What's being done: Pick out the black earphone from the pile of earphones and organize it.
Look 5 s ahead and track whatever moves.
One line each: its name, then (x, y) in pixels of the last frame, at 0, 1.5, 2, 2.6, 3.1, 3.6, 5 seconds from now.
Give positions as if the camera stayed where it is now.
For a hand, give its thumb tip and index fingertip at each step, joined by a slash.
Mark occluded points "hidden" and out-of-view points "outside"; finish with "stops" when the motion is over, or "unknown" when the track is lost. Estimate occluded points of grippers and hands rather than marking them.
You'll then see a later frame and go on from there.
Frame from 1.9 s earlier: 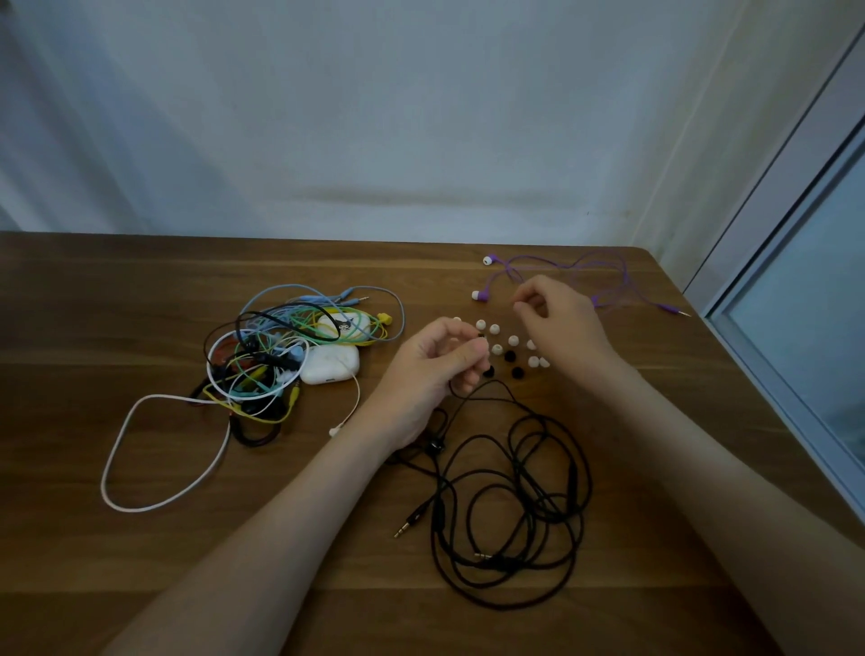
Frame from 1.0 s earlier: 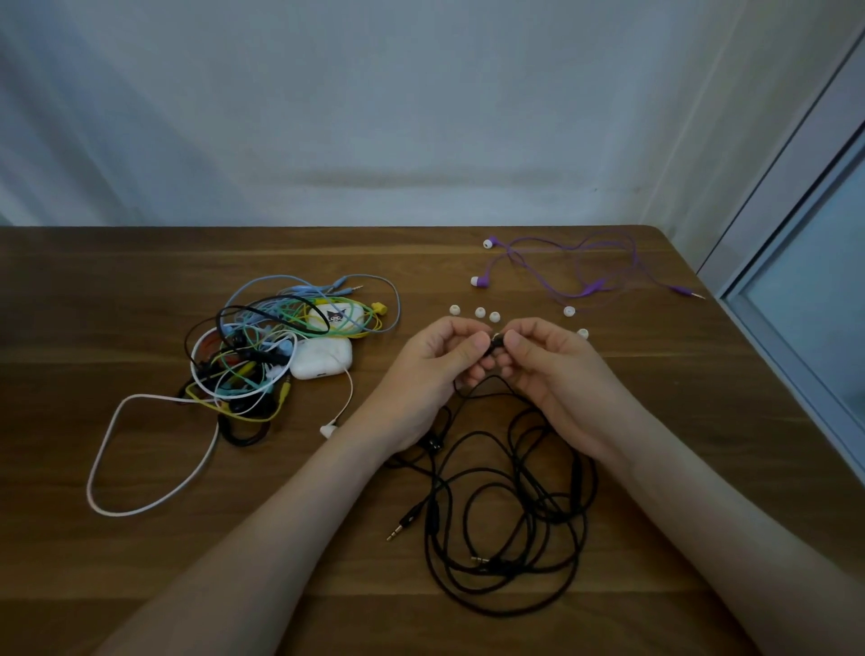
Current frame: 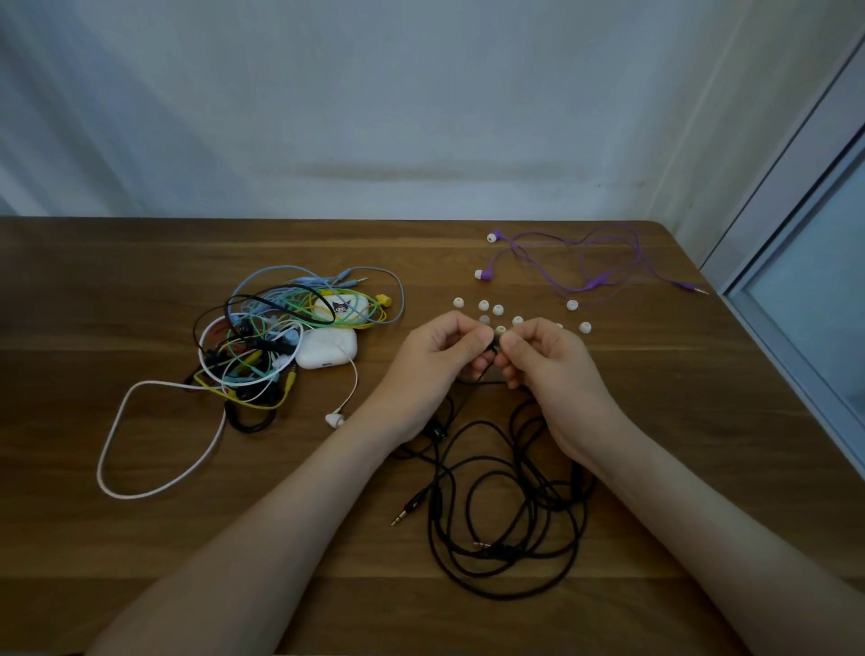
black wired earphones: (503, 487) (503, 489) (503, 488) (502, 484) (500, 486) (500, 485) (500, 511)
black silicone ear tip: (496, 342) (495, 349) (496, 335) (499, 347) (495, 344) (494, 337) (415, 388)
left hand: (488, 332)/(496, 340) (490, 340)/(498, 349) (482, 329)/(496, 327) (488, 335)/(501, 348) (487, 337)/(499, 344) (484, 342)/(499, 332) (418, 380)/(438, 381)
right hand: (502, 337)/(492, 341) (501, 341)/(495, 347) (505, 331)/(497, 324) (507, 340)/(493, 340) (499, 344)/(498, 345) (503, 334)/(505, 317) (490, 486)/(465, 420)

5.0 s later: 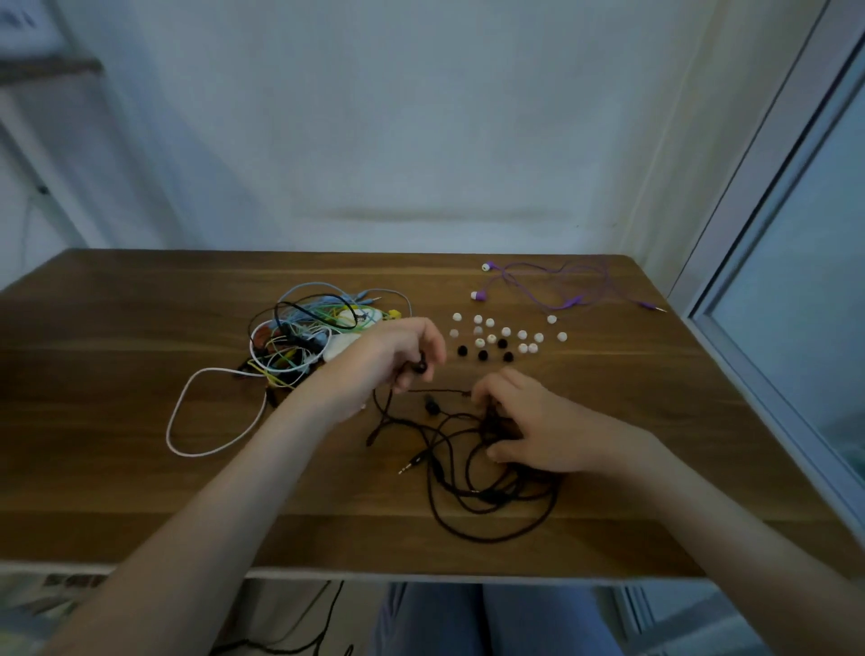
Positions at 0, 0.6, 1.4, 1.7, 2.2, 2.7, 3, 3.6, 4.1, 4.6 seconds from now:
black wired earphones: (487, 467) (586, 434) (706, 352) (683, 325) (631, 197) (632, 141) (597, 201) (573, 274) (594, 265) (576, 272)
left hand: (423, 360)/(438, 362) (500, 374)/(479, 395) (608, 442)/(599, 453) (594, 327)/(597, 357) (573, 143)/(581, 167) (605, 43)/(615, 54) (568, 135)/(577, 149) (521, 258)/(520, 233) (553, 270)/(553, 266) (515, 291)/(521, 296)
right hand: (480, 452)/(460, 401) (577, 362)/(560, 372) (731, 251)/(718, 237) (714, 247)/(698, 238) (660, 182)/(651, 184) (636, 143)/(642, 134) (630, 193)/(622, 196) (589, 261)/(609, 239) (646, 285)/(643, 246) (590, 327)/(584, 319)

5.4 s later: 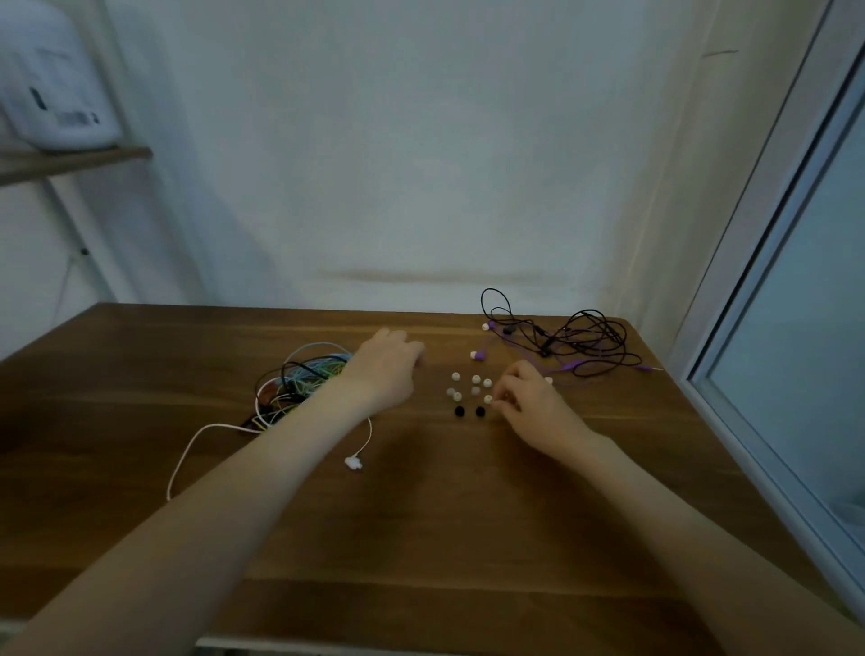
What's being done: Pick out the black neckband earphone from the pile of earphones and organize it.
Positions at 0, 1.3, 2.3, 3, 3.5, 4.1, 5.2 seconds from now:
black neckband earphones: (297, 379) (341, 307) (271, 249) (300, 343) (284, 296) (268, 294) (305, 321)
tangled pile of colorful earphones: (295, 392) (295, 392) (311, 374) (311, 382) (299, 393) stops
yellow wired earphones: (360, 379) (360, 379) (285, 369) (228, 358) stops
left hand: (404, 361)/(419, 355) (369, 190)/(396, 230) (268, 241)/(263, 275) (311, 372)/(288, 364) (279, 302)/(278, 310) (258, 294)/(248, 301) (296, 327)/(285, 333)
right hand: (491, 398)/(490, 401) (314, 329)/(309, 342) (281, 353)/(289, 325) (326, 300)/(327, 311) (358, 324)/(355, 298) (330, 293)/(324, 309) (354, 325)/(348, 322)

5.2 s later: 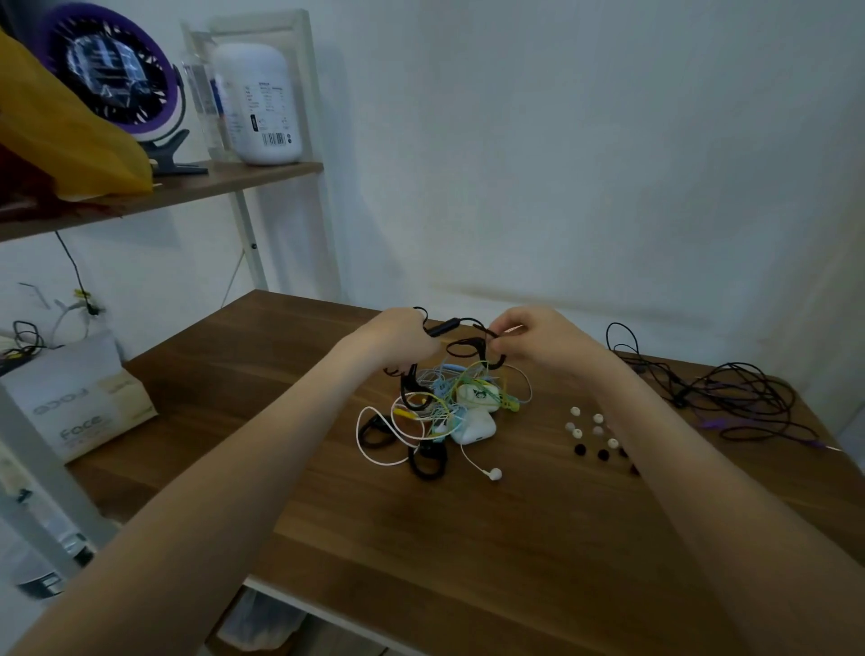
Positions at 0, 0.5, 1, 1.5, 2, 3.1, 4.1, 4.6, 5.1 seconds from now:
black neckband earphones: (443, 333) (451, 347) (438, 342) (425, 337) (433, 361) (414, 309) (412, 314) (400, 334) (411, 343)
yellow wired earphones: (453, 399) (453, 399) (473, 398) (501, 376) (484, 354) (529, 469) stops
left hand: (434, 338)/(423, 341) (443, 342)/(435, 338) (458, 339)/(450, 335) (444, 310)/(425, 320) (445, 361)/(437, 359) (422, 243)/(419, 258) (416, 243)/(423, 266) (428, 265)/(418, 282) (441, 239)/(446, 277)
right hand: (490, 344)/(484, 341) (489, 331)/(488, 337) (475, 368)/(463, 362) (503, 352)/(488, 337) (485, 323)/(482, 305) (436, 341)/(431, 345) (480, 278)/(470, 301) (452, 291)/(441, 314) (449, 331)/(449, 328)

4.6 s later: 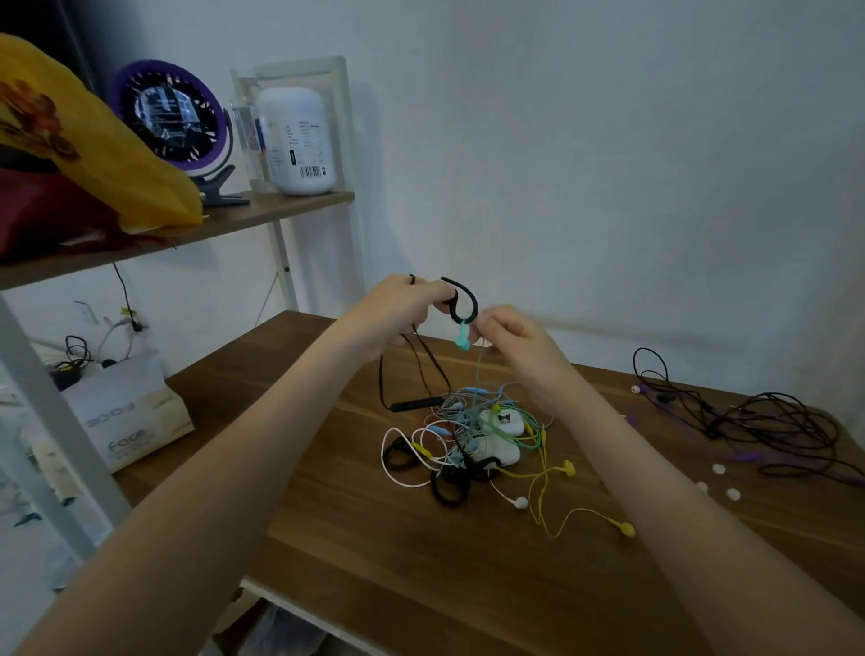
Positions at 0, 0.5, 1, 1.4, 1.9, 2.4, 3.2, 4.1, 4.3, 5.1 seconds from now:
black neckband earphones: (426, 358) (437, 368) (454, 356) (437, 380) (447, 416) (459, 405) (489, 413) (479, 423) (493, 428) (604, 533)
yellow wired earphones: (551, 498) (551, 498) (551, 498) (551, 498) (551, 498) (551, 498) (551, 498) (529, 511) (471, 506) (460, 502)
left hand: (453, 293)/(444, 309) (466, 269)/(471, 305) (473, 313)/(449, 314) (444, 324)/(418, 357) (496, 384)/(482, 383) (497, 338)/(472, 371) (517, 377)/(505, 391) (528, 349)/(514, 384) (541, 343)/(529, 376) (642, 498)/(642, 515)
right hand: (477, 318)/(466, 340) (473, 356)/(473, 352) (481, 385)/(485, 406) (489, 395)/(480, 378) (492, 397)/(493, 386) (517, 348)/(505, 353) (519, 357)/(505, 358) (530, 506)/(527, 488) (489, 487)/(476, 485) (646, 516)/(621, 509)

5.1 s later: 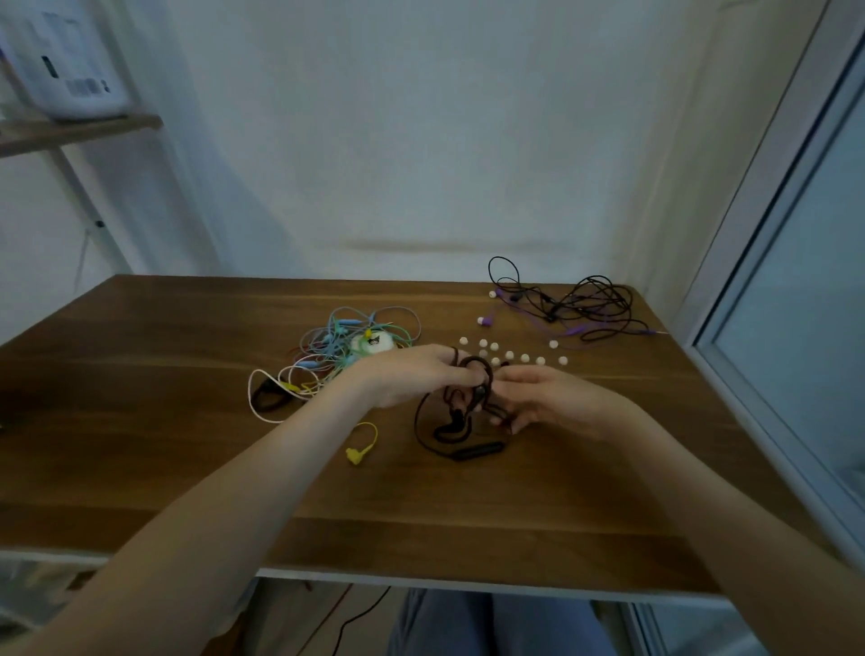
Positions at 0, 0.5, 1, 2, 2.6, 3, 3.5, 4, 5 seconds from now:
black neckband earphones: (459, 413) (463, 409) (453, 413) (466, 400) (466, 395) (473, 399) (469, 401) (469, 407) (473, 411)
black silicone ear tip: hidden hidden hidden (505, 368) hidden hidden hidden (492, 354) (489, 373)
left hand: (484, 375)/(487, 389) (456, 363)/(469, 368) (462, 359)/(426, 367) (467, 361)/(472, 350) (480, 370)/(474, 355) (479, 371)/(494, 350) (472, 349)/(473, 353) (465, 356)/(475, 342) (475, 375)/(486, 363)
right hand: (489, 389)/(474, 391) (485, 378)/(486, 383) (482, 407)/(476, 394) (503, 373)/(496, 363) (506, 342)/(502, 333) (491, 359)/(472, 346) (481, 364)/(466, 343) (493, 357)/(488, 348) (489, 370)/(477, 371)

